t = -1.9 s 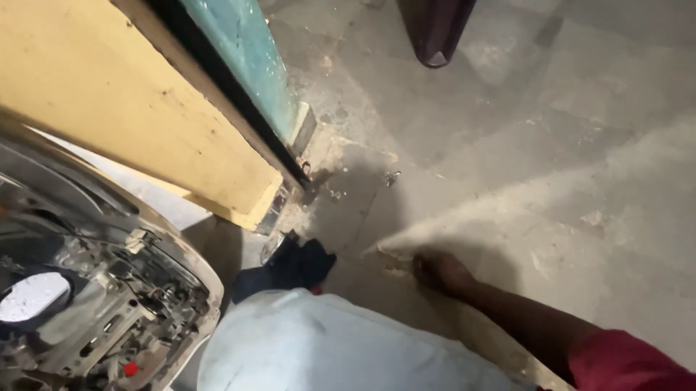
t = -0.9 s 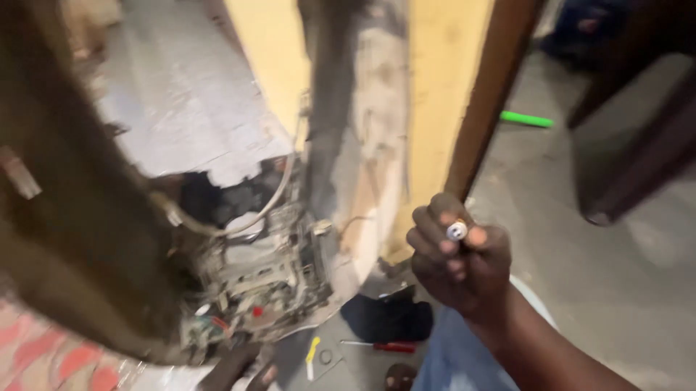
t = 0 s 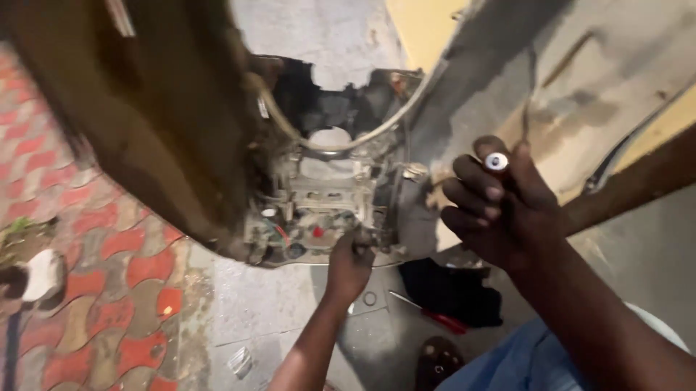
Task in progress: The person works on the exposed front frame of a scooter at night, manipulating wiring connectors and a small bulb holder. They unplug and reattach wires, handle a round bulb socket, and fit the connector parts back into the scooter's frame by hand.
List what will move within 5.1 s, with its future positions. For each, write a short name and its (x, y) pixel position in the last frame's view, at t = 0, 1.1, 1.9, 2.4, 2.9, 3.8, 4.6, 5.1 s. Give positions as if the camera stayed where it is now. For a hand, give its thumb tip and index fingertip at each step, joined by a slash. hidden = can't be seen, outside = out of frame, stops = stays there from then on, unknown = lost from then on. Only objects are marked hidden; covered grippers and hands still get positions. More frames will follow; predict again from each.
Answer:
amber indicator bulb: (496, 163) (391, 230) (398, 226) (393, 224) (389, 224) (409, 229) hidden hidden
black bulb socket: (363, 237) (381, 231) (388, 230) (388, 230) (389, 230) (400, 230) (415, 233) (411, 234)
left hand: (366, 248)/(362, 241) (368, 223)/(377, 229) (375, 221)/(381, 224) (371, 222)/(383, 225) (374, 221)/(382, 222) (383, 226)/(389, 226) (397, 230)/(402, 231) (395, 225)/(400, 228)
right hand: (506, 155)/(485, 168) (393, 236)/(396, 227) (407, 230)/(404, 223) (402, 229)/(391, 217) (400, 225)/(385, 216) (401, 229)/(405, 230) (405, 235)/(411, 231) (399, 236)/(408, 231)

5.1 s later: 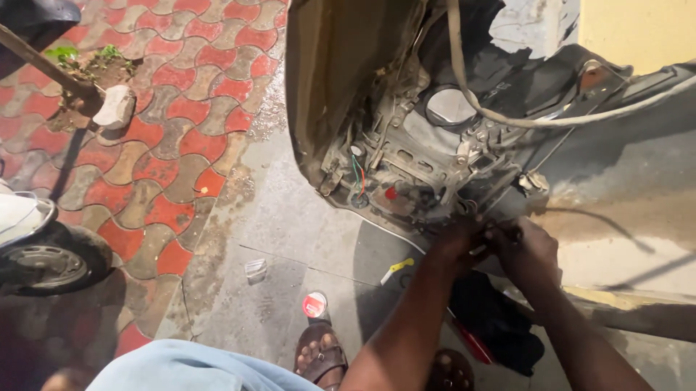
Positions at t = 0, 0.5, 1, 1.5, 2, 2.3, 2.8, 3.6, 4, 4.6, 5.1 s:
roll of tape: (315, 305) (315, 305) (355, 276) (643, 346) outside outside outside (473, 317) (474, 253) hidden hidden
round cardboard disc: hidden hidden hidden hidden (394, 256) (388, 270) (378, 277) (419, 275) (419, 263) (431, 311) outside
left hand: (482, 217)/(486, 222) (412, 237)/(405, 236) (349, 278)/(338, 261) (458, 284)/(462, 232) (395, 269)/(405, 230) (387, 283)/(403, 242) (383, 278)/(393, 255) (411, 287)/(424, 245) (417, 286)/(425, 236) (423, 364)/(437, 283) unknown
right hand: (490, 233)/(502, 232) (495, 218)/(504, 213) (494, 201)/(495, 191) (493, 265)/(472, 230) (453, 327)/(454, 323) (453, 336)/(449, 327) (453, 309)/(439, 297) (444, 292)/(433, 273) (440, 280)/(431, 265) (458, 336)/(448, 316) outside

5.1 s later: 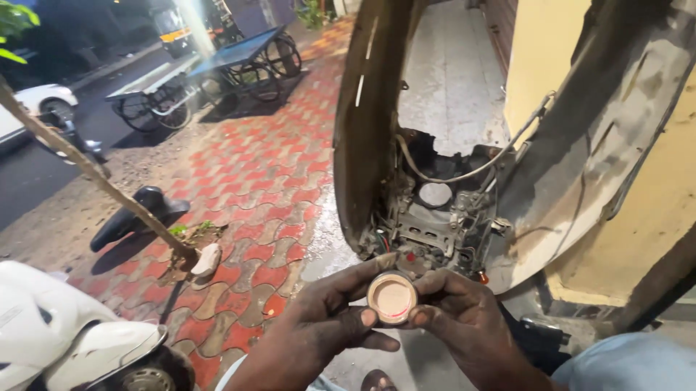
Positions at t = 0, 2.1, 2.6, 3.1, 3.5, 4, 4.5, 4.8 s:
roll of tape: (391, 299) hidden (427, 262) (423, 256) (374, 258) (399, 274) (403, 272) (417, 268)
round cardboard disc: (393, 298) hidden (428, 259) (424, 252) (397, 321) hidden hidden hidden
left hand: (375, 312)/(388, 268) (425, 262)/(429, 251) (424, 257)/(425, 255) (409, 260)/(416, 245) (379, 259)/(382, 246) (406, 269)/(408, 260) (397, 259)/(391, 259) (405, 259)/(405, 256)

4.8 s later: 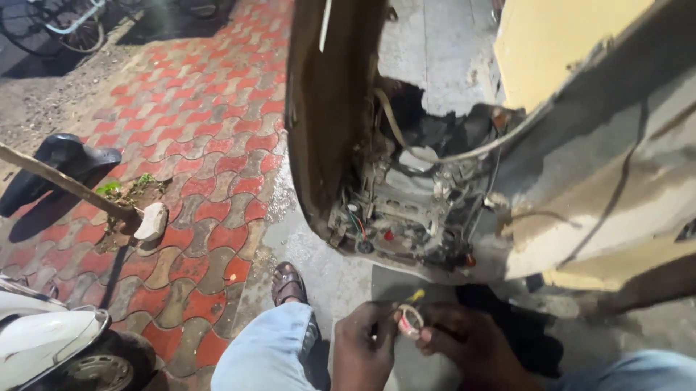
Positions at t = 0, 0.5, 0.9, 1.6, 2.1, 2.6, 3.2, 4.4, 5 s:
roll of tape: (409, 321) (415, 327) (423, 344) (410, 336) (380, 350) (399, 342) (408, 351) (413, 314) (421, 306)
left hand: (394, 316)/(394, 311) (402, 330)/(402, 312) (411, 343)/(408, 334) (416, 353)/(413, 331) (385, 338)/(395, 324) (392, 338)/(380, 300) (414, 341)/(402, 311) (409, 312)/(406, 293) (419, 306)/(412, 286)
right hand: (427, 336)/(415, 321) (431, 343)/(423, 329) (432, 359)/(429, 342) (431, 337)/(427, 329) (439, 333)/(437, 329) (419, 357)/(417, 339) (424, 350)/(417, 343) (430, 339)/(437, 325) (439, 303)/(439, 301)

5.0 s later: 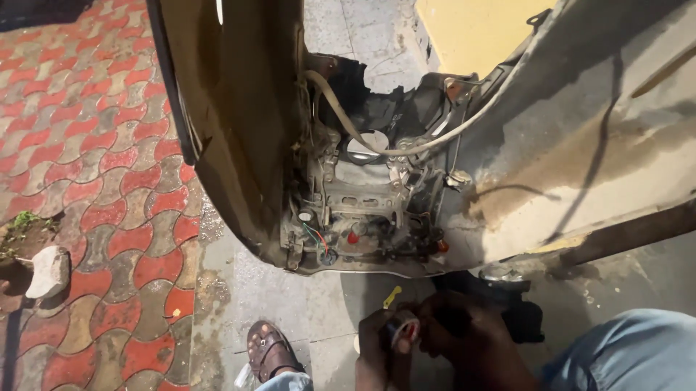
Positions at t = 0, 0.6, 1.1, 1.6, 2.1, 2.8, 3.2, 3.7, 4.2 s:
roll of tape: (402, 332) (334, 305) (395, 316) (400, 317) (410, 324) (412, 329) (418, 327) (424, 325) (369, 294)
left hand: (401, 335)/(386, 309) (315, 295)/(349, 282) (386, 304)/(392, 289) (391, 307)/(387, 288) (403, 308)/(407, 297) (411, 325)/(416, 308) (416, 319)/(407, 315) (432, 332)/(420, 331) (352, 298)/(360, 293)
right hand: (421, 323)/(420, 319) (420, 367)/(411, 350) (420, 332)/(418, 313) (427, 333)/(423, 317) (427, 331)/(432, 334) (423, 331)/(423, 336) (430, 322)/(433, 328) (446, 315)/(443, 321) (434, 331)/(437, 340)

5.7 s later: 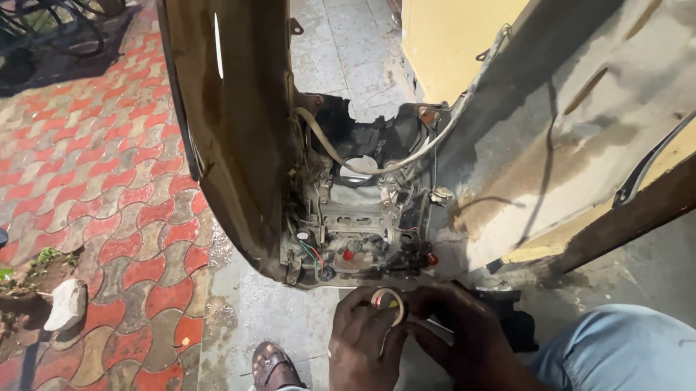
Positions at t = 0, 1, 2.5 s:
right hand: (416, 335)/(415, 304) (416, 329)/(415, 301) (412, 332)/(412, 277)

